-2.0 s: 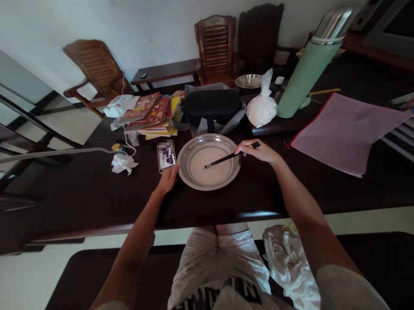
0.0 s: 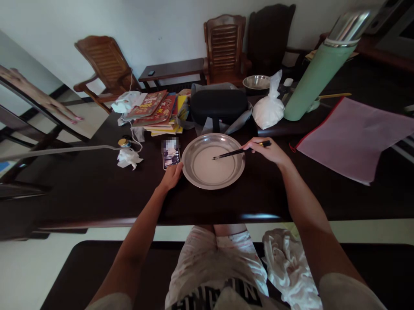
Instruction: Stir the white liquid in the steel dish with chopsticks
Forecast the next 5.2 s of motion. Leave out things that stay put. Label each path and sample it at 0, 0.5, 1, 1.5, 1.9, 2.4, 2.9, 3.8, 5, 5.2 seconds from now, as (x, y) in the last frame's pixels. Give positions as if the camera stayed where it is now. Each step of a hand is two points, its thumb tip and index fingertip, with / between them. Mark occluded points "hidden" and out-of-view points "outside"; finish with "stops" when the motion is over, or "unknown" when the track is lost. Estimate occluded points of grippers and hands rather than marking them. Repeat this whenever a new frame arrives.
pair of black chopsticks: (240, 151) (243, 152) (244, 155) (241, 160) (244, 157) (241, 159) (236, 159) (236, 156) (243, 156) (234, 160)
right hand: (247, 145)/(243, 151) (249, 142)/(245, 151) (250, 142)/(246, 152) (246, 147)/(244, 156) (249, 144)/(246, 154) (246, 147)/(243, 156) (243, 151)/(239, 158) (243, 149)/(239, 155) (249, 144)/(246, 154) (241, 153)/(237, 159)

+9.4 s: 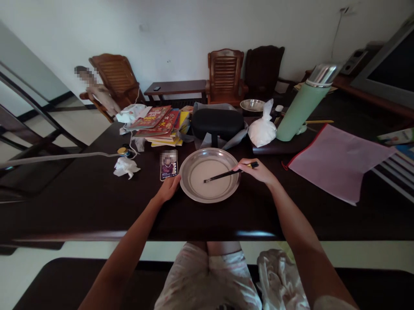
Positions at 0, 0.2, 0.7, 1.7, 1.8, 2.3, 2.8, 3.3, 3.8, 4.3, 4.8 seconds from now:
pair of black chopsticks: (232, 172) (239, 169) (240, 171) (234, 172) (236, 168) (240, 169) (240, 172) (237, 174) (234, 174) (232, 170) (236, 168)
right hand: (238, 165)/(234, 171) (245, 159)/(241, 167) (245, 159)/(241, 169) (241, 165)/(237, 171) (243, 162)/(239, 168) (245, 160)/(242, 167) (245, 160)/(241, 169) (242, 163)/(239, 171) (240, 165)/(237, 172) (239, 165)/(235, 170) (242, 163)/(239, 167)

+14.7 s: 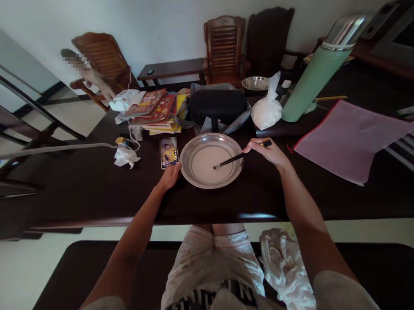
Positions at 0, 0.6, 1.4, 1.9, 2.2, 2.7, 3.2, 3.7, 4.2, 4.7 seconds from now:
pair of black chopsticks: (241, 156) (233, 157) (235, 158) (232, 156) (237, 157) (233, 156) (237, 153) (241, 155) (238, 158) (232, 157)
right hand: (245, 145)/(241, 153) (241, 150)/(236, 156) (242, 148)/(238, 155) (240, 150)/(235, 155) (243, 147)/(239, 155) (240, 150)/(236, 155) (243, 146)/(238, 152) (245, 143)/(242, 152) (243, 146)/(239, 155) (240, 151)/(235, 156)

